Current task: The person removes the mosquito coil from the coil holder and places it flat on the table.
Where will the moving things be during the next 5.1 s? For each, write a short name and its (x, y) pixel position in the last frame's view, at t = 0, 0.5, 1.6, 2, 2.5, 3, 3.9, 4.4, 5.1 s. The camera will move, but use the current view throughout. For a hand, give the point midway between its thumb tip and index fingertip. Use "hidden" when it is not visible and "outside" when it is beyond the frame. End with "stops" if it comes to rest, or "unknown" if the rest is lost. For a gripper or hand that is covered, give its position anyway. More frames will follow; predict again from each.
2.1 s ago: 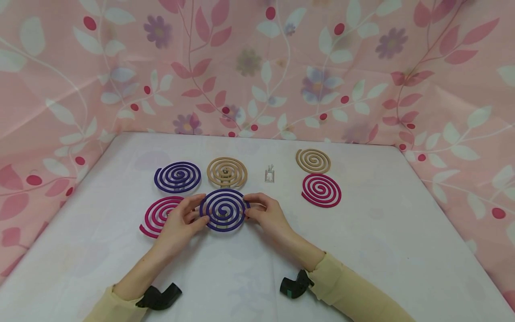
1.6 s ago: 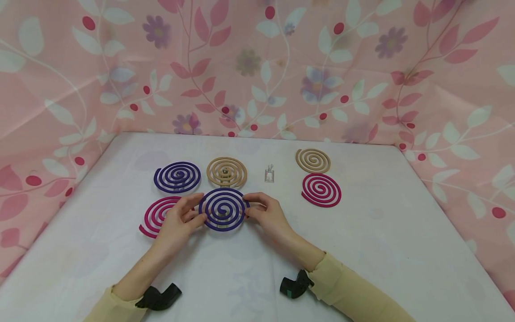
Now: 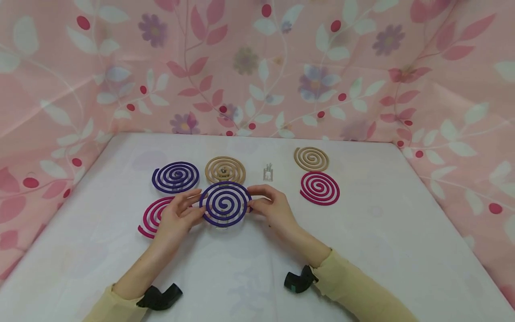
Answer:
purple mosquito coil: (225, 204) (260, 206) (316, 202) (320, 203) (322, 208) (321, 212) (327, 222) stops
left hand: (201, 199) (236, 197) (294, 195) (299, 195) (301, 202) (302, 205) (308, 216) stops
right hand: (247, 197) (279, 200) (339, 195) (342, 196) (344, 196) (341, 200) (344, 202) stops

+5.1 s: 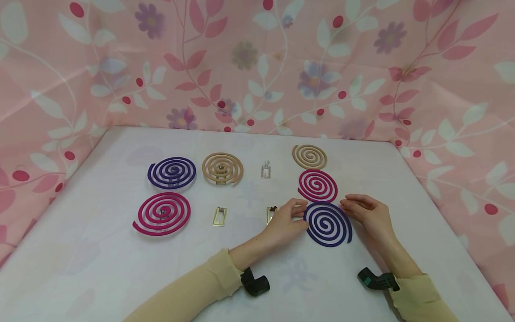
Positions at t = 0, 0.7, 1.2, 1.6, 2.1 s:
left hand: (307, 214) (309, 215) (309, 217) (310, 217) (259, 162)
right hand: (345, 199) (345, 199) (344, 199) (345, 198) (320, 158)

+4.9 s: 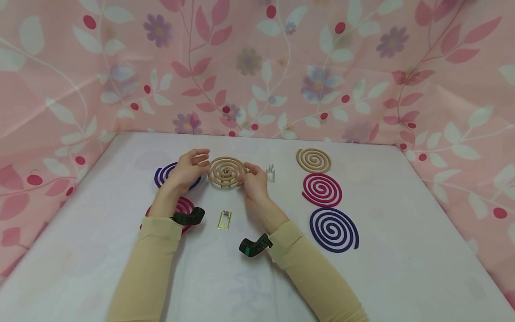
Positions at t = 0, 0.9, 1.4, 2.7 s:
tan mosquito coil: (227, 172) (227, 167) (229, 163) (251, 142)
left hand: (206, 160) (207, 160) (210, 156) (226, 142)
right hand: (238, 172) (236, 170) (240, 164) (273, 138)

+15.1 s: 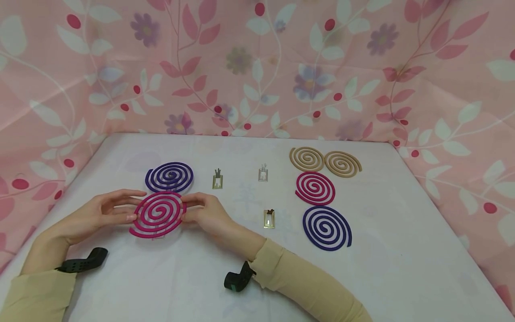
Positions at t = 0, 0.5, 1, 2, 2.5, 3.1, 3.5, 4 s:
pink mosquito coil: (159, 214) (167, 203) (190, 190) (262, 183) (289, 174) (323, 163) (344, 160) (353, 169)
left hand: (137, 206) (142, 196) (166, 187) (241, 177) (271, 167) (304, 156) (325, 154) (335, 165)
right hand: (176, 210) (185, 198) (210, 183) (281, 179) (309, 168) (343, 156) (364, 152) (372, 160)

